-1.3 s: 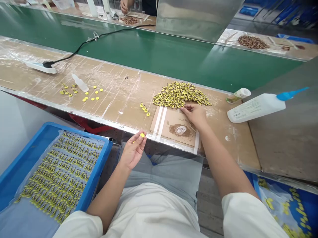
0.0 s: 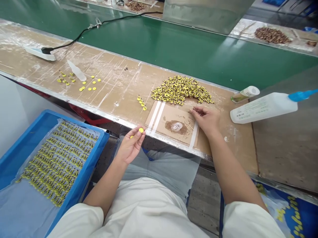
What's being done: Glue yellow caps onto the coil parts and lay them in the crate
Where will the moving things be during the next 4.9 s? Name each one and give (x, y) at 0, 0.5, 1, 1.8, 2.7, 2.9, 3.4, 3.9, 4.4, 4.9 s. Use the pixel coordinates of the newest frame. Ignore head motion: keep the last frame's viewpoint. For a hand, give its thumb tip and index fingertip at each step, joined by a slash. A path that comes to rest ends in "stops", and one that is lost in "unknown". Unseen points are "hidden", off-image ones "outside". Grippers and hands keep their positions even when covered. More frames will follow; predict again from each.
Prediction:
yellow round cap: (141, 130) (161, 124) (162, 127) (161, 126) (161, 125) (159, 126) (160, 125) (163, 127) (167, 132) (167, 132)
yellow round cap: (132, 137) (150, 129) (151, 132) (150, 132) (150, 133) (148, 133) (149, 133) (151, 134) (154, 137) (154, 138)
small yellow and black coil part: (191, 111) (190, 122) (192, 118) (189, 123) (181, 125) (184, 126) (181, 125) (187, 127) (172, 132) (169, 133)
left hand: (141, 134)/(140, 127) (160, 127)/(161, 121) (161, 129)/(162, 123) (161, 128)/(162, 123) (161, 128)/(160, 123) (160, 128)/(160, 123) (159, 127)/(160, 123) (162, 129)/(164, 125) (167, 133)/(169, 129) (167, 133)/(169, 129)
right hand: (192, 111)/(194, 108) (193, 122)/(196, 119) (195, 119)/(196, 117) (191, 125)/(195, 120) (183, 127)/(184, 124) (185, 127)/(187, 123) (183, 127)/(185, 123) (190, 127)/(193, 124) (174, 133)/(178, 129) (173, 134)/(177, 130)

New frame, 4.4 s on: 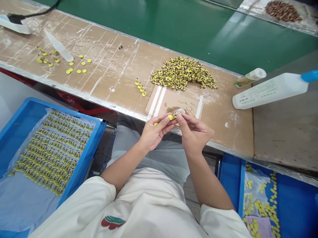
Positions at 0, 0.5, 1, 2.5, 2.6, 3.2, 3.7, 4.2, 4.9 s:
yellow round cap: (170, 117) (170, 118) (170, 118) (153, 114) (153, 115) (152, 116) (152, 116) (149, 115) (143, 114)
yellow round cap: (156, 124) (156, 124) (155, 125) (137, 123) (137, 124) (135, 123) (135, 123) (133, 123) (133, 126)
small yellow and black coil part: (175, 117) (173, 118) (171, 118) (154, 113) (154, 114) (153, 115) (153, 116) (151, 114) (144, 113)
left hand: (170, 118)/(172, 114) (170, 119)/(172, 115) (169, 119)/(171, 115) (151, 117)/(150, 115) (150, 117)/(150, 113) (150, 119)/(149, 116) (150, 119)/(149, 118) (147, 119)/(146, 116) (133, 115)/(139, 112)
right hand: (178, 118)/(182, 114) (177, 119)/(181, 115) (176, 121)/(179, 116) (154, 114)/(157, 111) (154, 114)/(157, 111) (153, 115)/(156, 113) (153, 116)/(155, 113) (150, 115)/(152, 111) (144, 114)/(147, 109)

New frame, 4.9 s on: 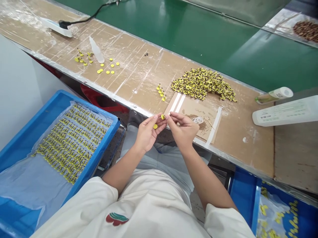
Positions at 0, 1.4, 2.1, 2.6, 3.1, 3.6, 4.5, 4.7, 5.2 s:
yellow round cap: (162, 117) (164, 103) stops
yellow round cap: hidden (151, 122) (156, 119) (164, 125) (169, 127) (167, 123) stops
yellow round cap: (155, 126) (145, 123) (151, 125) (154, 127) (159, 131) (156, 127) stops
small yellow and black coil part: (164, 116) (165, 101) stops
left hand: (157, 116)/(162, 114) (143, 112)/(155, 111) (155, 117)/(164, 112) (157, 119)/(166, 117) (170, 129)/(171, 123) (166, 123)/(166, 120) stops
right hand: (167, 117)/(170, 113) (152, 127)/(150, 121) (161, 125)/(162, 116) (167, 124)/(168, 116) (173, 126)/(173, 122) (231, 119)/(223, 118) (221, 104)/(220, 101) (224, 111)/(220, 103) (215, 107)/(216, 104)

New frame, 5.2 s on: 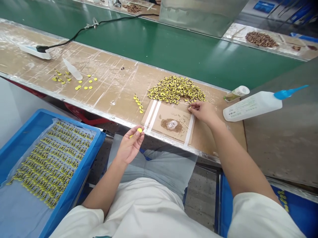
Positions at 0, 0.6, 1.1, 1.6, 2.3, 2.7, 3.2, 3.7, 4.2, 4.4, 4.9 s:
yellow round cap: (140, 130) (141, 130) (149, 127) (151, 128) (150, 128) (151, 129) (154, 133) (153, 133) stops
yellow round cap: (131, 136) (132, 136) (140, 135) (142, 136) (141, 135) (142, 136) (144, 139) stops
small yellow and black coil part: (189, 107) (186, 110) (181, 118) (176, 122) (176, 123) (181, 122) (159, 132) (155, 132) stops
left hand: (139, 132)/(139, 126) (140, 132)/(140, 127) (149, 129)/(149, 124) (151, 130)/(151, 125) (150, 130)/(151, 125) (151, 130)/(151, 126) (154, 133)/(157, 129) (154, 133)/(156, 129) stops
right hand: (189, 109)/(189, 106) (188, 109)/(189, 107) (184, 120)/(186, 117) (178, 124)/(180, 122) (179, 124)/(180, 123) (185, 123)/(188, 120) (163, 132)/(167, 128) (160, 133)/(164, 129) (160, 132)/(164, 129) (159, 132)/(163, 129) (158, 133)/(161, 131)

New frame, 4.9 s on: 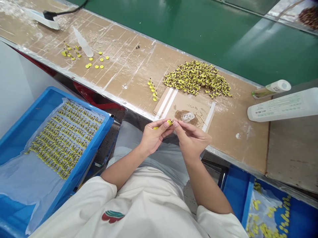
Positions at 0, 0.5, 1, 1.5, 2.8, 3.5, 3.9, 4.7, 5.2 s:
yellow round cap: (169, 122) (167, 123) (167, 123) (157, 123) (141, 110) (153, 104) stops
yellow round cap: (156, 128) (153, 130) (152, 131) (140, 132) (127, 123) (125, 120) (130, 122) (157, 127) (155, 121)
small yellow and black coil part: (171, 122) (168, 122) (169, 123) (158, 122) (143, 110) (155, 103) stops
left hand: (170, 123)/(171, 120) (167, 124)/(168, 120) (169, 126)/(169, 119) (158, 127)/(157, 119) (136, 113)/(140, 109) (121, 110)/(133, 107) (127, 111)/(140, 109) (157, 128)/(161, 124) (154, 122)/(154, 117)
right hand: (175, 124)/(179, 121) (172, 124)/(175, 121) (173, 123)/(176, 119) (161, 122)/(164, 118) (143, 109)/(147, 106) (152, 104)/(156, 101) (135, 127)/(130, 120) (159, 129)/(164, 125) (211, 96)/(213, 98)

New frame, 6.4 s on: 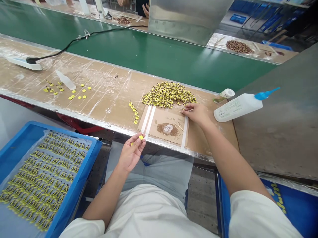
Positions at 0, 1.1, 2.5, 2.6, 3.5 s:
yellow round cap: (141, 138) (142, 137) (144, 138) (145, 138) (153, 141)
small yellow and black coil part: (182, 111) (175, 123) (172, 127) (172, 127) (157, 140)
left hand: (141, 140)/(141, 134) (141, 139)/(142, 134) (143, 140)/(143, 135) (143, 139)/(143, 134) (152, 142)/(156, 138)
right hand: (182, 112)/(184, 108) (178, 125)/(180, 121) (174, 129)/(174, 125) (174, 129)/(173, 125) (160, 141)/(163, 136)

